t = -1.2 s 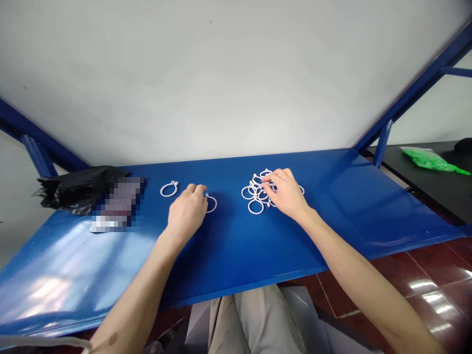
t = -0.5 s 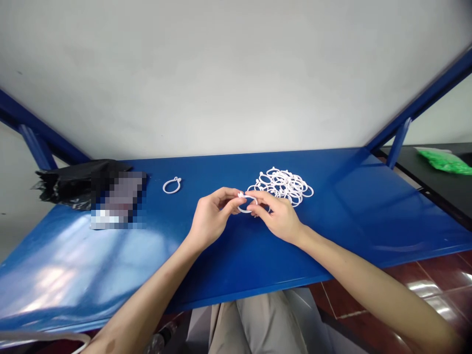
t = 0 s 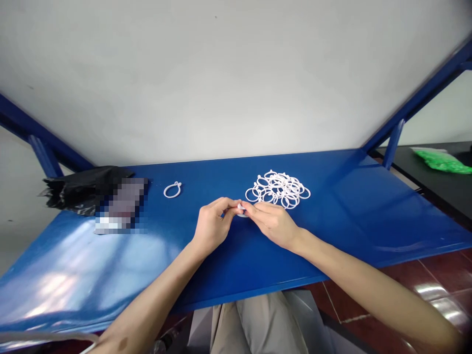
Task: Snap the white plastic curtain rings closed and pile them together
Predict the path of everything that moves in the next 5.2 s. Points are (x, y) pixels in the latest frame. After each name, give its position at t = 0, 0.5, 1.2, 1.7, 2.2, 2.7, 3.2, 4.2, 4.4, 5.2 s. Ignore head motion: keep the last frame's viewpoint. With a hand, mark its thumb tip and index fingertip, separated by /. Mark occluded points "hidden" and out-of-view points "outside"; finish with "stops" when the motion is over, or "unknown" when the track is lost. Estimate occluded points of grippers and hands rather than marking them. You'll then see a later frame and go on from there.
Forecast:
white plastic curtain ring: (241, 209) (271, 182) hidden hidden hidden hidden hidden hidden hidden hidden
white plastic curtain ring: (173, 191) (196, 198) (233, 209) (240, 206) (243, 208) (243, 205) hidden hidden hidden hidden
left hand: (238, 204)/(241, 208) (200, 182)/(194, 172) (236, 199)/(234, 196) (243, 200)/(242, 191) (244, 201)/(242, 204) (240, 200)/(242, 198) (222, 194)/(224, 190) (223, 196)/(224, 189) (224, 197)/(225, 190) (237, 208)/(244, 192)
right hand: (249, 214)/(235, 205) (269, 182)/(264, 177) (256, 195)/(253, 185) (245, 210)/(246, 203) (250, 206)/(246, 207) (251, 202)/(244, 201) (284, 172)/(279, 172) (307, 158)/(299, 158) (302, 162)/(294, 161) (257, 218)/(260, 222)

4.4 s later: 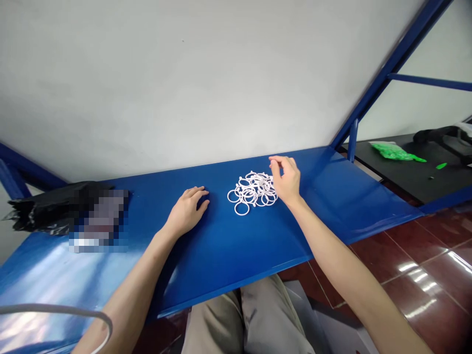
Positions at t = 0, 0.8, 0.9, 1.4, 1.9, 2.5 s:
white plastic curtain ring: (242, 207) (237, 211) (236, 202) (223, 206) stops
left hand: (207, 200)/(208, 194) (220, 209)/(226, 194) (223, 212)/(233, 197) (222, 212)/(225, 211) (222, 215)/(220, 193) (223, 214)/(223, 207)
right hand: (273, 161)/(267, 160) (238, 216)/(242, 219) (239, 208)/(239, 211) (246, 198)/(244, 199) (228, 211)/(228, 208) (225, 217)/(226, 214)

